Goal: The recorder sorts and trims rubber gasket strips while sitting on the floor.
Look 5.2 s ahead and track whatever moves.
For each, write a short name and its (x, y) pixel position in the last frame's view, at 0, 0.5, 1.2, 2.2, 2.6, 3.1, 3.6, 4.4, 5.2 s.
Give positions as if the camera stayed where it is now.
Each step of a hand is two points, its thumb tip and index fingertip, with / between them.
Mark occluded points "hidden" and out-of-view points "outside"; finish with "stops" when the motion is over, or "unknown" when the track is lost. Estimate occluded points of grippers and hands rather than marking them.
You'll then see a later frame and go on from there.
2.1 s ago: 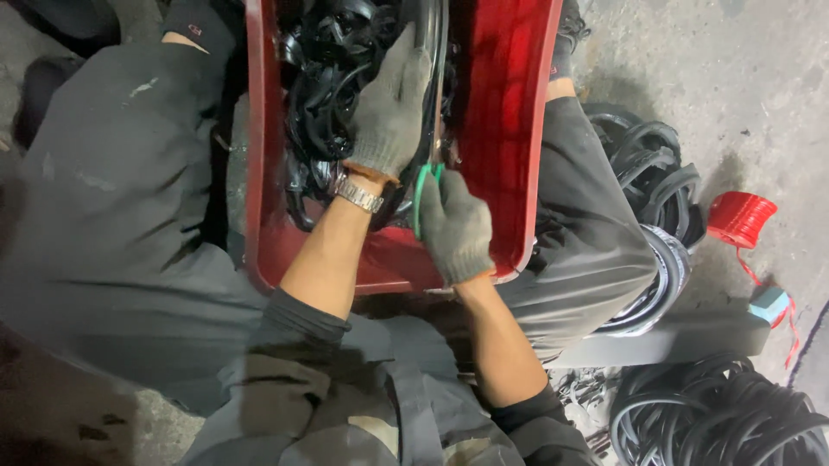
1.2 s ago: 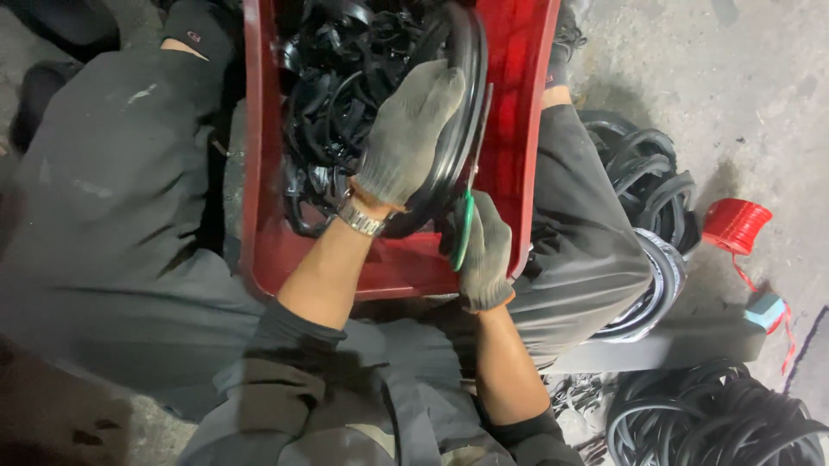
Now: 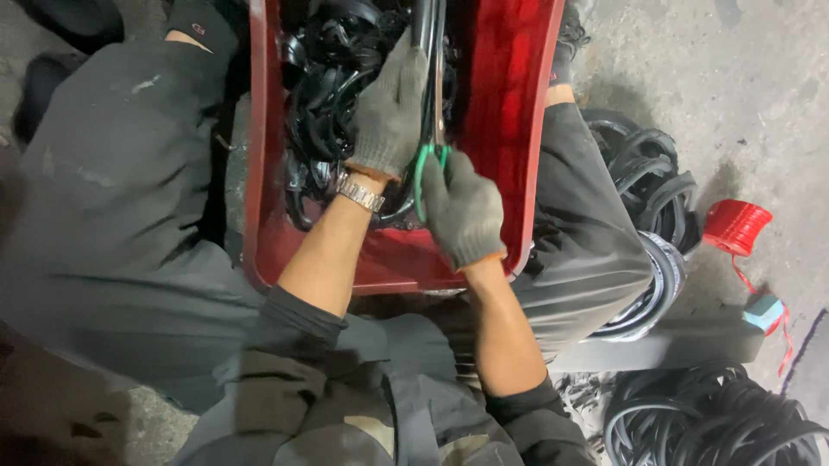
green-handled scissors: (437, 132) (461, 57) (428, 194) (443, 117) (459, 143) (443, 181) (433, 172) (433, 122) (446, 38)
black rubber gasket ring: (429, 80) (439, 93) (425, 123) (428, 113) (433, 130) (441, 101) (438, 83) (429, 78) (428, 98)
left hand: (413, 61)/(410, 24) (424, 65)/(416, 34) (417, 65)/(406, 34) (416, 65)/(407, 36) (431, 60)/(433, 65) (437, 63)/(440, 51) (427, 48)/(418, 11) (418, 45)/(410, 6) (420, 47)/(405, 16)
right hand: (427, 159)/(437, 167) (461, 74)/(463, 112) (420, 224)/(424, 219) (435, 143)/(449, 154) (459, 168)/(452, 177) (435, 211)/(443, 200) (416, 202)/(434, 204) (422, 150)/(440, 168) (444, 53)/(457, 101)

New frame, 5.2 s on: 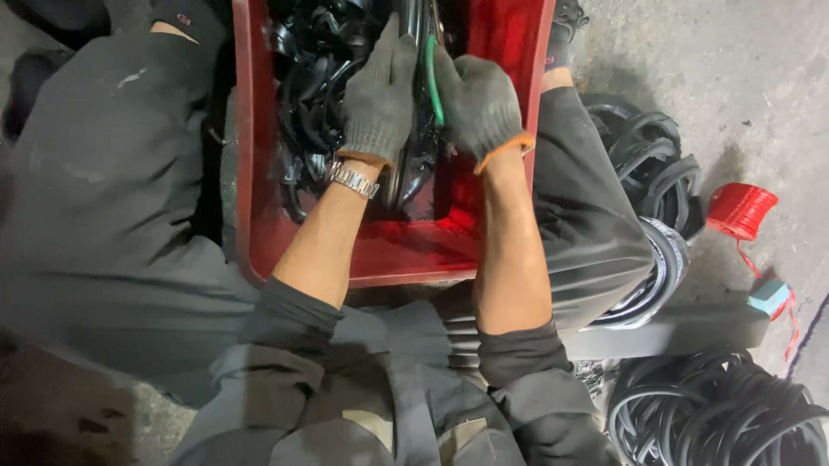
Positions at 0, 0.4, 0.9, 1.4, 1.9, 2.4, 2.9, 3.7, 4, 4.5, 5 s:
green-handled scissors: (435, 31) (452, 33) (473, 145) (415, 166) (410, 157) (447, 76) (424, 149) (428, 98) (447, 52) (459, 164) (432, 177)
black rubber gasket ring: (420, 93) (420, 97) (438, 110) (409, 85) (404, 76) (435, 76) (416, 81) (416, 75) (430, 89) (446, 111) (423, 98)
left hand: (409, 42)/(393, 10) (408, 51)/(412, 42) (433, 77)/(439, 48) (396, 49)/(388, 20) (394, 40)/outside (421, 60)/(407, 14) (402, 44)/(383, 1) (404, 50)/(390, 12) (411, 57)/(401, 30) (438, 60)/(445, 52) (423, 58)/(397, 11)
right hand: (434, 47)/(450, 96) (457, 55)/(456, 100) (471, 182)/(447, 181) (411, 195)/(414, 193) (398, 193)/(407, 188) (442, 104)/(447, 124) (425, 173)/(412, 174) (425, 120)/(433, 142) (444, 79)/(443, 112) (458, 189)/(439, 195) (427, 205)/(429, 203)

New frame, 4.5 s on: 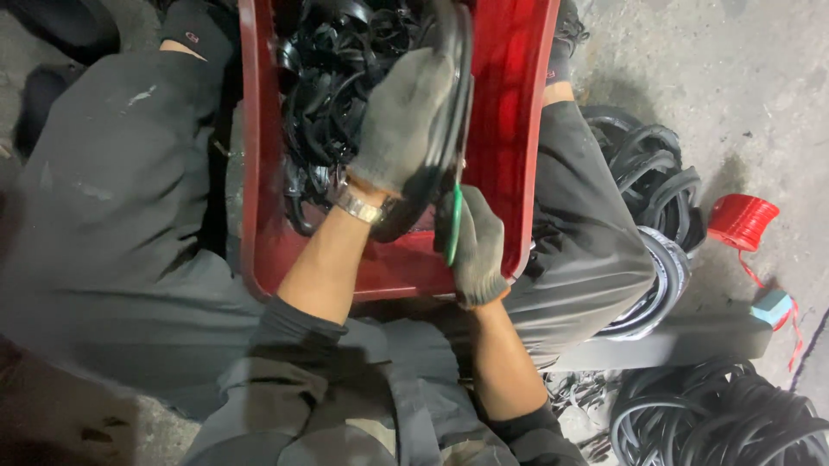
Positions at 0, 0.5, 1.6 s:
green-handled scissors: (460, 171) (433, 184) (466, 106)
black rubber gasket ring: (447, 119) (425, 107) (398, 42)
left hand: (439, 70)/(446, 63) (425, 69)/(400, 24) (421, 49)/outside
right hand: (458, 195)/(440, 202) (429, 211)/(430, 209) (459, 130)/(455, 143)

